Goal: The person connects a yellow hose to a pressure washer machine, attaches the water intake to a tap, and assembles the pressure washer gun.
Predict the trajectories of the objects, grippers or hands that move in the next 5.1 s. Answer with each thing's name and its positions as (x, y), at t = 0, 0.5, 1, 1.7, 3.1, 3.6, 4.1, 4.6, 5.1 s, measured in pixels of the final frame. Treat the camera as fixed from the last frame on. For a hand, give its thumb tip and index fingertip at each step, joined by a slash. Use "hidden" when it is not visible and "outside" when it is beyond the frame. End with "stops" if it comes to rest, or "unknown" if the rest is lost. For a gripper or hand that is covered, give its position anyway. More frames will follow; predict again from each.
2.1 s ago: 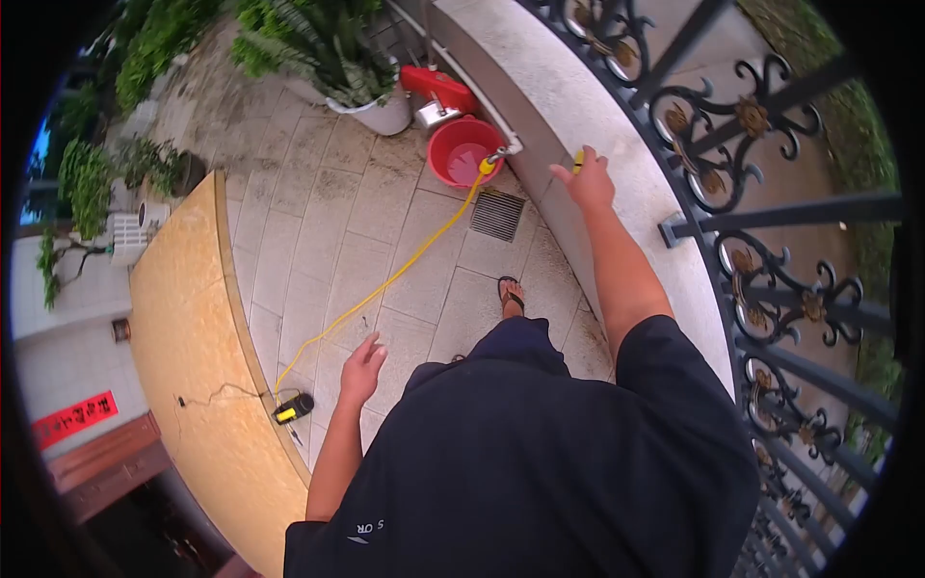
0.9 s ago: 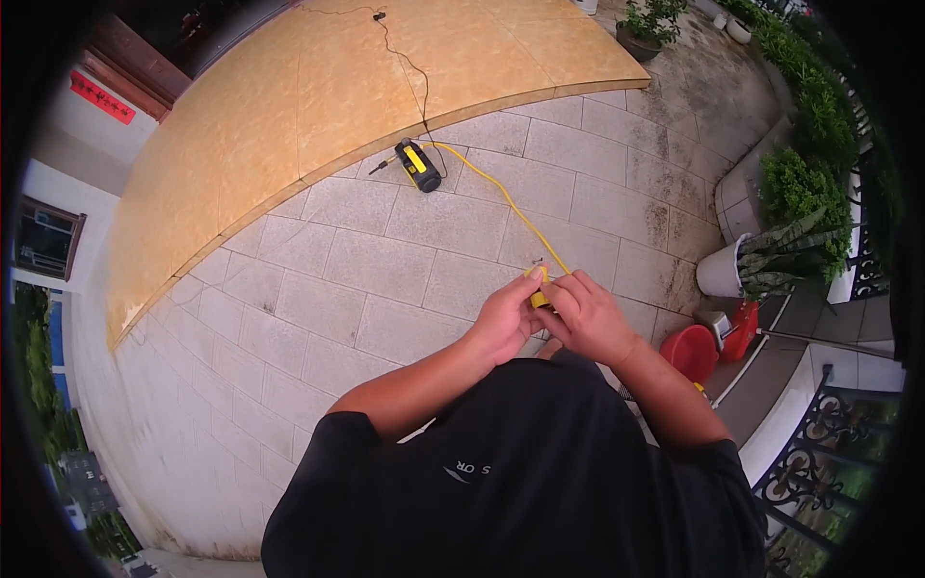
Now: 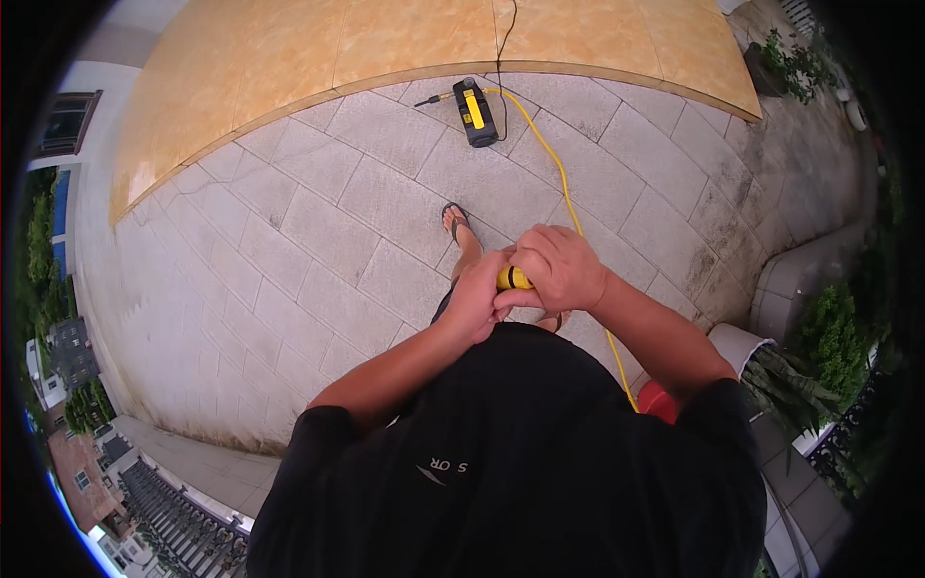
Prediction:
small yellow and black tool: (513, 279) (431, 135) (493, 188) hidden hidden hidden hidden hidden hidden
left hand: (500, 252)/(521, 261) (407, 126)/(426, 121) (421, 244)/(415, 239) (468, 227)/(440, 225) (457, 215)/(446, 217) (459, 216)/(448, 218) (452, 212)/(440, 214) (450, 237)/(453, 229) (430, 274)/(431, 267)
right hand: (501, 300)/(524, 268) (410, 127)/(439, 146) (488, 190)/(506, 184) (492, 96)/(500, 100) (477, 118)/(479, 103) (475, 118)/(481, 103) (482, 128)/(487, 114) (630, 278)/(640, 279) (559, 480)/(558, 485)

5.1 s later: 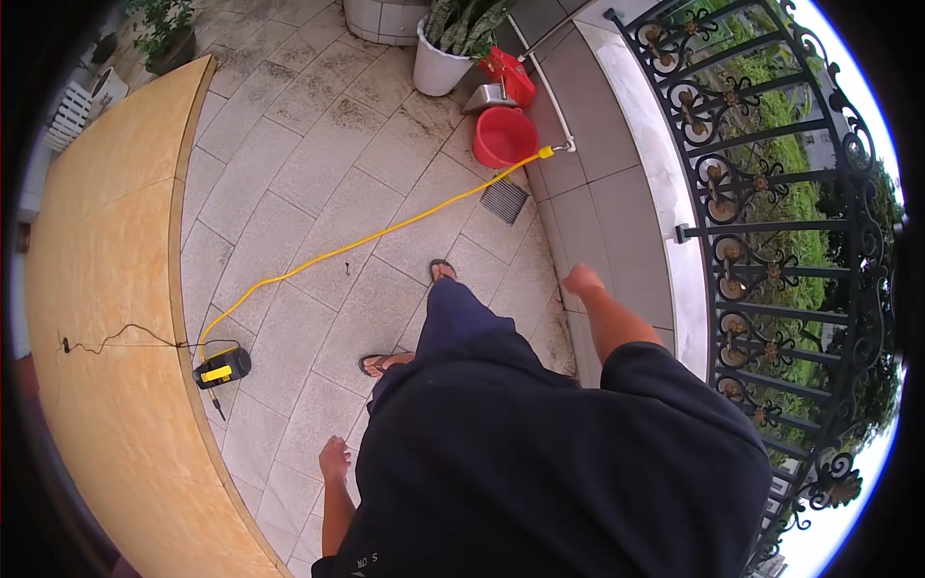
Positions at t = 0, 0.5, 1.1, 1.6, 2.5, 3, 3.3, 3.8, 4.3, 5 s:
left hand: (342, 438)/(339, 432) (485, 367)/(471, 361) (511, 325)/(494, 332) (516, 331)/(500, 339) stops
right hand: (566, 281)/(575, 279) (556, 159)/(561, 170) (546, 155)/(554, 160) (549, 159)/(557, 158) (548, 162)/(556, 159) stops

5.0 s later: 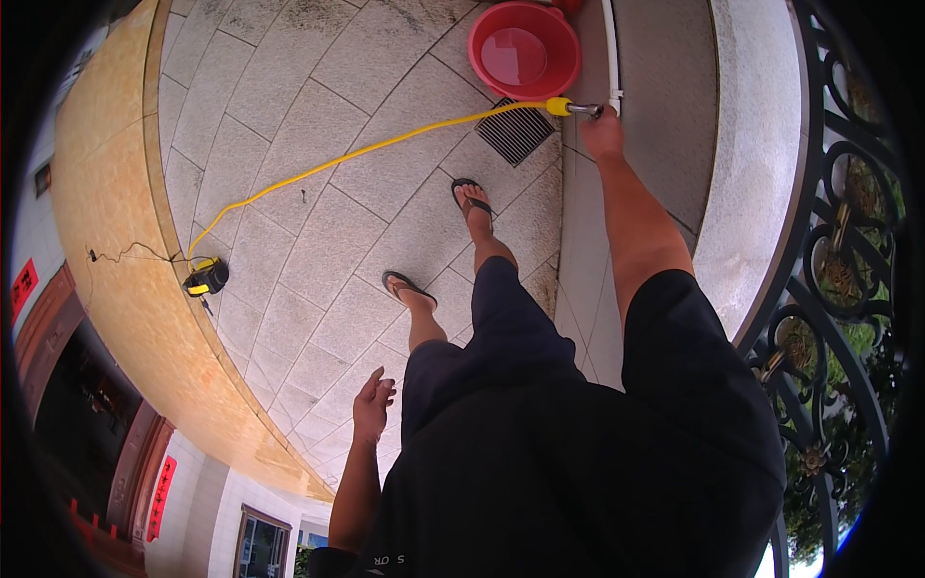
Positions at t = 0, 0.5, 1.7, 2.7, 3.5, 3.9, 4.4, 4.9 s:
right hand: (587, 119)/(598, 110) (588, 115)/(595, 104) (594, 119)/(607, 106) (600, 127)/(604, 101) (600, 128)/(607, 111) (599, 130)/(609, 114) (601, 130)/(610, 111) (560, 115)/(566, 94)

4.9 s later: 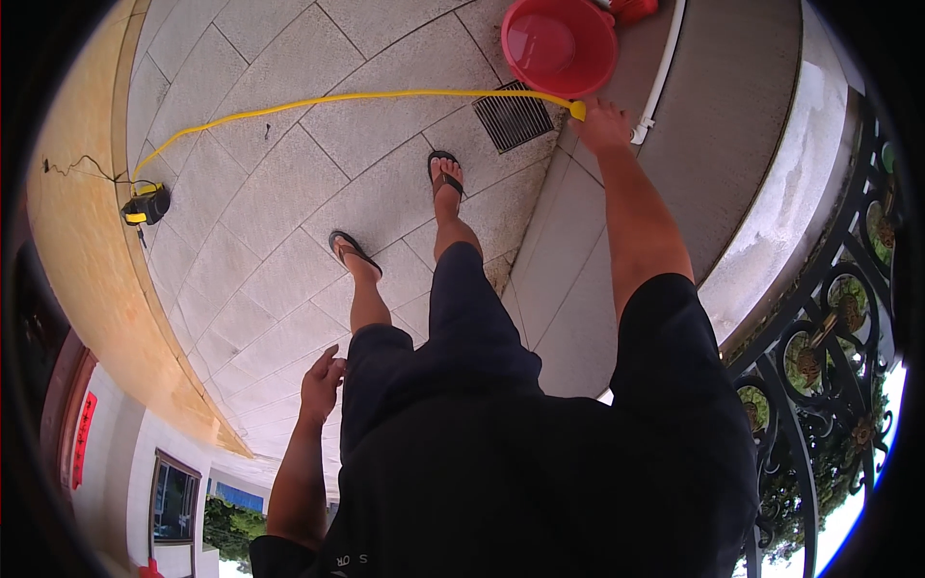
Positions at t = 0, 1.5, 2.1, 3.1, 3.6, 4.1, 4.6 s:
left hand: (341, 360)/(338, 347) (342, 356)/(338, 341) (349, 415)/(351, 403) (341, 459)/(343, 452) (308, 463)/(310, 458) (287, 466)/(291, 462) (295, 473)/(299, 468)
right hand: (577, 120)/(590, 101) (625, 141)/(637, 116) (304, 258)/(298, 231) (225, 404)/(222, 397) (235, 429)/(231, 422) (223, 428)/(219, 423) (241, 468)/(239, 466)

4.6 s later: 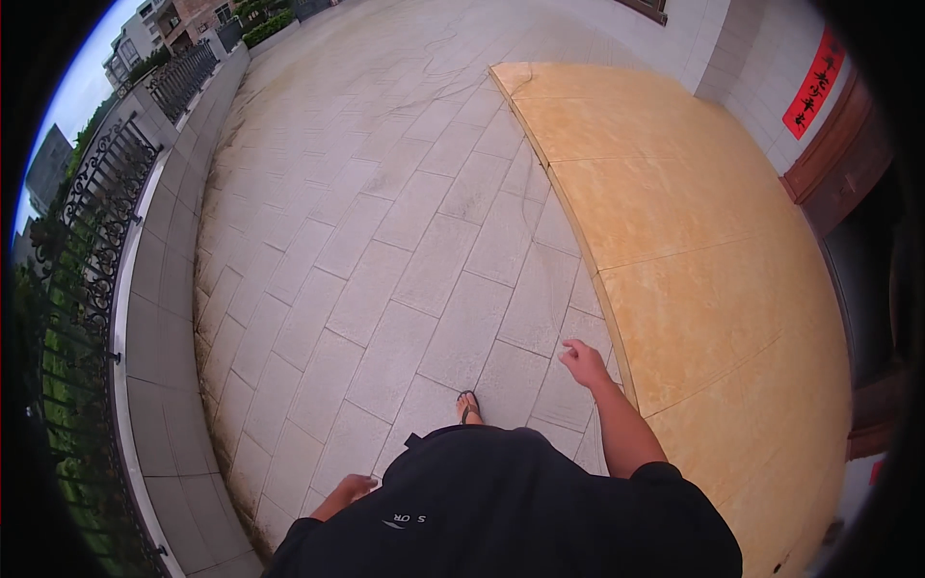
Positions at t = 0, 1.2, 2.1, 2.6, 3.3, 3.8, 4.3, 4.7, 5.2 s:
long pale grey pressure hose: (455, 98) (455, 98) (455, 98) (498, 93) (434, 51) (419, 19) (425, 1) outside outside
left hand: (377, 478)/(374, 473) (418, 115)/(414, 123) (455, 61)/(452, 69) (462, 59)/(459, 61) (413, 17)/(418, 20) outside outside outside outside/(382, 0)
right hand: (565, 360)/(570, 347) (545, 125)/(549, 127) (488, 52)/(491, 53) (489, 74)/(489, 75) (468, 9)/(468, 9) (489, 4)/(491, 4) (467, 20)/(468, 21) outside outside

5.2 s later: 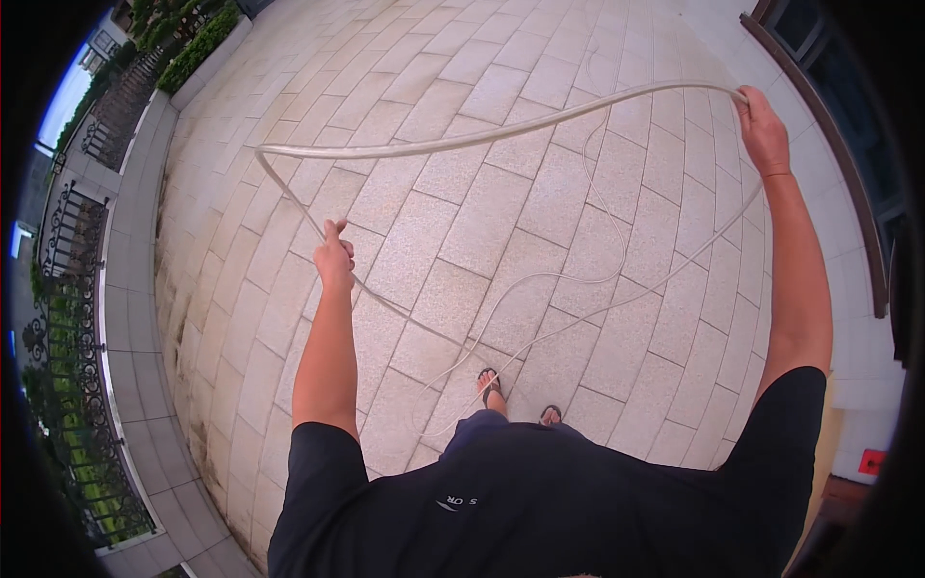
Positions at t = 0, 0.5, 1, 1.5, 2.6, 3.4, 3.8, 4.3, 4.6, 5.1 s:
long pale grey pressure hose: (491, 136) (546, 110) (676, 129) (560, 1) outside outside outside outside outside outside
left hand: (332, 217)/(348, 221) (326, 182)/(329, 190) (531, 80)/(516, 85) outside outside outside outside outside outside outside
right hand: (741, 101)/(744, 90) (794, 122)/(801, 132) (686, 45)/(693, 58) outside outside outside outside outside outside outside

